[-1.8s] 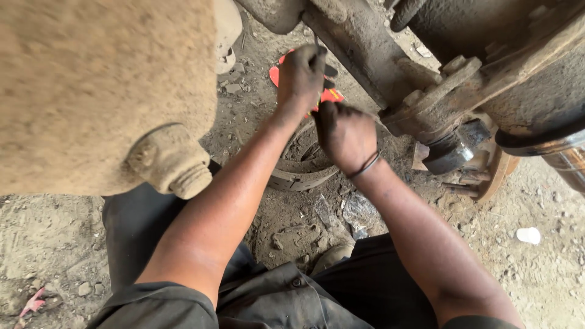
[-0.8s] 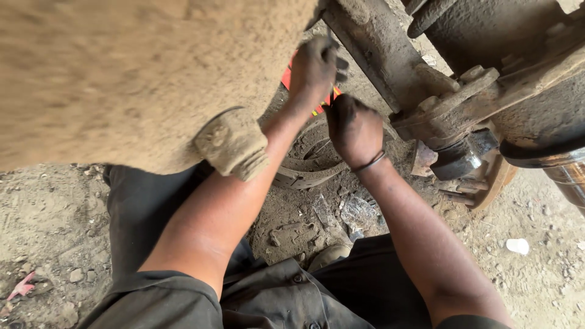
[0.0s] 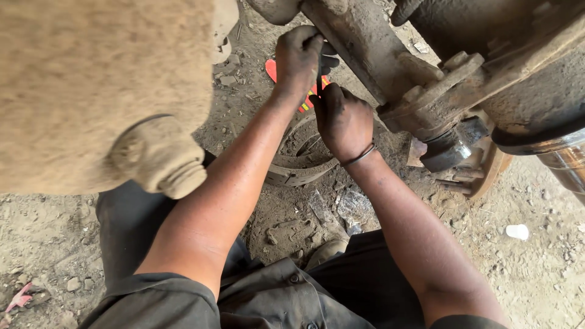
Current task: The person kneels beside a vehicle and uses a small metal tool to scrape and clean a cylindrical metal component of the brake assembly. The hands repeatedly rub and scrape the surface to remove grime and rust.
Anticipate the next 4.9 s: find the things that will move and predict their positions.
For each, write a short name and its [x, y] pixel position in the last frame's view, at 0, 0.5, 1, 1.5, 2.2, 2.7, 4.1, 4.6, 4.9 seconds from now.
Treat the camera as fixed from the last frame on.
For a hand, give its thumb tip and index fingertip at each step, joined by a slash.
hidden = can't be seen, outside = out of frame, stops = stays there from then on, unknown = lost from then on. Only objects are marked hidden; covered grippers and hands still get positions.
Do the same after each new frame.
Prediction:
small flat metal scraper blade: [319, 73] [299, 25] [306, 33] [308, 28] [301, 19] [320, 42] [316, 30] [344, 71] [333, 50]
left hand: [322, 32]/[326, 37] [300, 27]/[305, 26] [305, 40]/[312, 49] [308, 43]/[312, 45] [304, 36]/[311, 46] [314, 46]/[320, 56] [315, 46]/[319, 56] [339, 67]/[337, 72] [332, 59]/[329, 68]
right hand: [315, 98]/[325, 98] [313, 114]/[325, 106] [356, 99]/[359, 95] [405, 86]/[407, 61] [411, 91]/[406, 74] [408, 91]/[407, 75] [404, 91]/[403, 80] [406, 88]/[403, 78] [468, 100]/[457, 84]

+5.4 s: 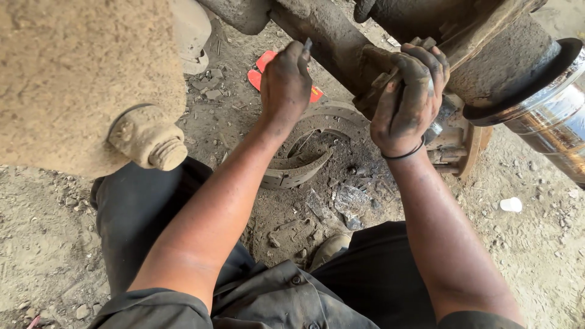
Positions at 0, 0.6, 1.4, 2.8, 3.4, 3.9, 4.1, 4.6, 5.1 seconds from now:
small flat metal scraper blade: [306, 48] [326, 64] [324, 59] [335, 78] [343, 62] [327, 56] [329, 48] [345, 50] [359, 58]
left hand: [305, 56]/[306, 62] [314, 60]/[320, 68] [304, 56]/[312, 76] [321, 77]/[326, 78] [329, 75]/[334, 73] [316, 45]/[313, 59] [327, 42]/[320, 57] [316, 48]/[326, 66] [341, 60]/[343, 74]

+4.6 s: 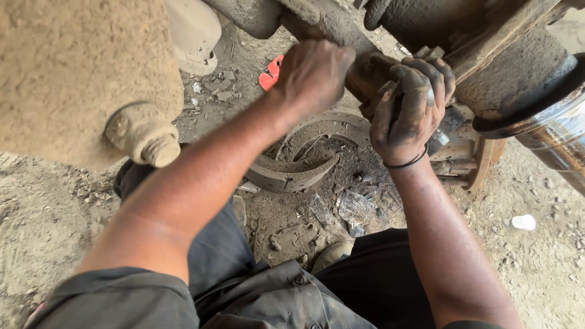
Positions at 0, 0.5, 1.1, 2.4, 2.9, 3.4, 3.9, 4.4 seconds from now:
small flat metal scraper blade: [352, 57] [365, 65] [339, 53] [347, 49] hidden hidden hidden hidden
left hand: [324, 54]/[332, 72] [348, 67]/[348, 81] [324, 43]/[320, 65] [346, 50]/[337, 64] [350, 71]/[350, 68] [371, 77]/[358, 68] [354, 61]/[345, 66] [360, 63]/[353, 55]

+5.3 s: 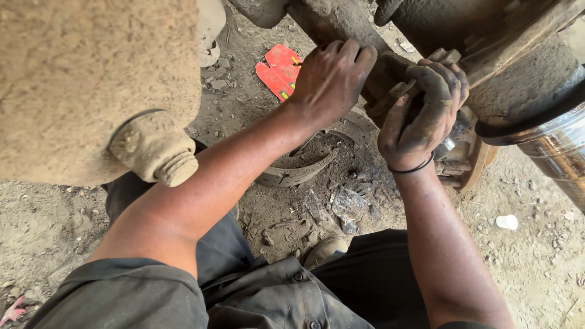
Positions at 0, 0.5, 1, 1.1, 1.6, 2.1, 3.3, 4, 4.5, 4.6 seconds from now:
small flat metal scraper blade: hidden hidden hidden hidden hidden hidden hidden [372, 63] [363, 53] [361, 51]
left hand: [350, 62]/[360, 54] [355, 51]/[361, 45] [374, 60]/[375, 55] [365, 64]/[373, 57] [372, 49]/[379, 41] [366, 53]/[375, 44] [356, 49]/[362, 43] [348, 69]/[357, 58] [333, 60]/[345, 46] [334, 58]/[352, 40]

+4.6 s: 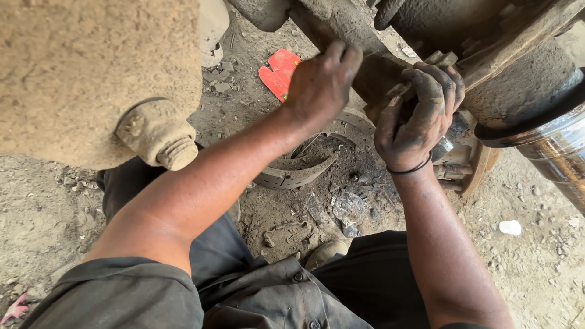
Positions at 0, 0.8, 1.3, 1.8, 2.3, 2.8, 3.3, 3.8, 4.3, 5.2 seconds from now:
small flat metal scraper blade: [361, 54] [348, 40] [355, 50] [357, 53] [347, 50] [339, 47] [330, 16] [338, 43] [347, 52] [328, 26]
left hand: [334, 60]/[351, 43] [326, 53]/[336, 41] [341, 64]/[334, 78] [347, 55]/[336, 73] [340, 54]/[339, 61] [334, 34]/[325, 52] [333, 26]/[325, 51] [333, 41]/[327, 53] [339, 49]/[325, 63] [322, 36]/[316, 51]

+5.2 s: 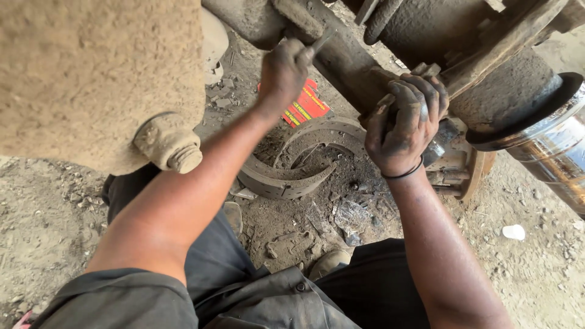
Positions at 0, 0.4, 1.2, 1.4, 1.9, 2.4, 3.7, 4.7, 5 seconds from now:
small flat metal scraper blade: [321, 42] [327, 11] [349, 42] [366, 55] [356, 36] [342, 29] hidden [372, 61] [366, 59]
left hand: [316, 51]/[311, 66] [309, 27]/[322, 5] [335, 57]/[347, 56] [352, 58]/[356, 67] [348, 43]/[347, 51] [331, 30]/[327, 54] [333, 13]/[335, 3] [356, 58]/[352, 60] [365, 58]/[359, 55]
right hand: [388, 104]/[394, 83] [386, 103]/[393, 83] [386, 105]/[394, 84] [386, 104]/[393, 84] [384, 104]/[391, 84] [384, 105]/[392, 86] [379, 111]/[390, 87] stops

